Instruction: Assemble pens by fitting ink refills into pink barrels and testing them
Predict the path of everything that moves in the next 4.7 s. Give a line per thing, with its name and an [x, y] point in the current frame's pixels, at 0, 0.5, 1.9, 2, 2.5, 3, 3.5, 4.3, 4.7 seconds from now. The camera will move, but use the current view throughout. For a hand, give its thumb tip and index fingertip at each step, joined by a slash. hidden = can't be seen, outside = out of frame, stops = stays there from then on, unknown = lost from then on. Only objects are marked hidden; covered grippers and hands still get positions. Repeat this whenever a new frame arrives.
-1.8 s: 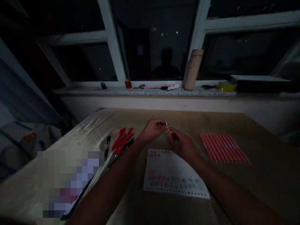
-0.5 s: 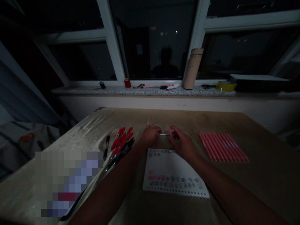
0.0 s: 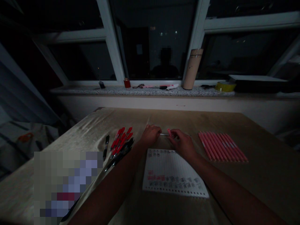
left hand: [159, 134]/[161, 134] [161, 138]/[163, 134] [159, 139]/[159, 137] [159, 139]/[159, 138] [160, 139]/[159, 138] [159, 138]/[159, 138] [157, 135]/[157, 134] [154, 132]/[155, 131] [152, 132]/[153, 130]
right hand: [170, 137]/[169, 133] [171, 140]/[168, 137] [175, 137]/[170, 133] [175, 137]/[171, 133] [177, 135]/[174, 131] [180, 133]/[178, 130] [180, 136]/[176, 134] stops

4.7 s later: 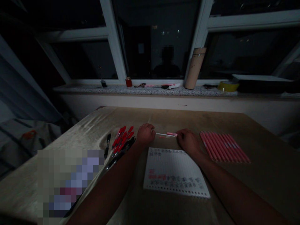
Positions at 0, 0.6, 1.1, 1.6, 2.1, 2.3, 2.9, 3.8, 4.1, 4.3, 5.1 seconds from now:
left hand: [153, 131]/[154, 129] [154, 131]/[153, 130] [153, 131]/[153, 130] [153, 131]/[153, 130] [153, 130]/[153, 130] [151, 127]/[150, 130] [150, 126]/[150, 131] [161, 139]/[160, 138] [162, 138]/[161, 138] [163, 138]/[161, 138] [166, 137]/[164, 137]
right hand: [181, 136]/[177, 135] [181, 135]/[177, 134] [181, 136]/[177, 134] [180, 136]/[177, 134] [180, 135]/[177, 134] [181, 134]/[177, 133] [181, 133]/[178, 133] [171, 139]/[168, 135] stops

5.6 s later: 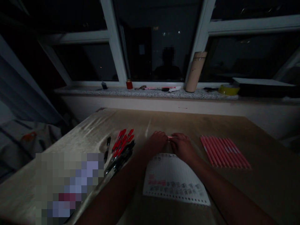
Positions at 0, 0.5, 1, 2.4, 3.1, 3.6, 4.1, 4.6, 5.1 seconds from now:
pink pen barrel, rear half: [171, 137] [167, 139] hidden [169, 135] [169, 136] [173, 132] [174, 133] [175, 133] [172, 134]
left hand: [168, 141]/[166, 141] [168, 141]/[167, 139] [168, 140]/[170, 139] [161, 133]/[160, 132] [162, 135]/[164, 134] [156, 133]/[157, 131] [158, 138]/[158, 138] [162, 135]/[162, 136] [163, 130]/[163, 129]
right hand: [172, 143]/[168, 139] [170, 142]/[168, 140] [172, 142]/[168, 140] [177, 140]/[171, 136] [175, 140]/[170, 137] [175, 138]/[173, 135] [175, 138]/[174, 136] [175, 138]/[174, 136] [173, 140]/[171, 137]

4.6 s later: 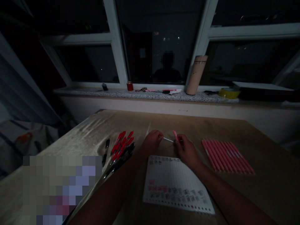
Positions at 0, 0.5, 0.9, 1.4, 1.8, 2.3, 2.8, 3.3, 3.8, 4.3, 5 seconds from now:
white ink refill: [167, 139] [168, 138] [162, 127] [162, 128] [165, 131] stops
pink pen barrel, rear half: [176, 136] [173, 137] [172, 138] stops
left hand: [163, 137]/[163, 139] [165, 132]/[164, 131] [156, 121]/[155, 118] [158, 122]/[157, 120] [160, 125]/[160, 123] [164, 130]/[164, 127] [163, 129]/[164, 126] [164, 130]/[164, 126] [161, 133]/[162, 127] [158, 139]/[158, 138] [160, 131]/[162, 129]
right hand: [176, 141]/[175, 139] [174, 143]/[172, 140] stops

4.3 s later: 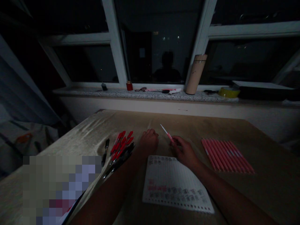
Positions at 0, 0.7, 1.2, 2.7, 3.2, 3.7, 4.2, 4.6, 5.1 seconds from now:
pink pen barrel, front half: [152, 140] [152, 140] [152, 140] hidden [154, 137] [158, 120] [160, 119] [164, 123] [168, 128]
left hand: [157, 139]/[157, 138] [159, 130]/[162, 129] [159, 123]/[158, 122] [165, 134]/[165, 134] [156, 137]/[152, 140] [160, 120]/[160, 121] [161, 121]/[161, 121] [167, 126]/[165, 125] [170, 132]/[169, 130]

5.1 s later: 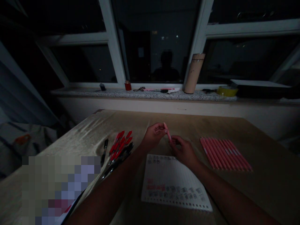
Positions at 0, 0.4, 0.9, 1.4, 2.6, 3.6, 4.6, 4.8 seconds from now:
pink pen barrel, front half: [166, 128] [165, 126] [163, 127] [157, 122] [156, 122] [157, 122] stops
left hand: [169, 131]/[167, 129] [167, 129]/[166, 128] [166, 128]/[164, 127] [159, 123]/[158, 121] stops
right hand: [171, 143]/[169, 139] [173, 142]/[169, 138] [176, 139]/[172, 138] [175, 137]/[173, 142] [173, 139]/[174, 139] [172, 140]/[173, 137] [172, 140]/[173, 140] [175, 138]/[173, 148]

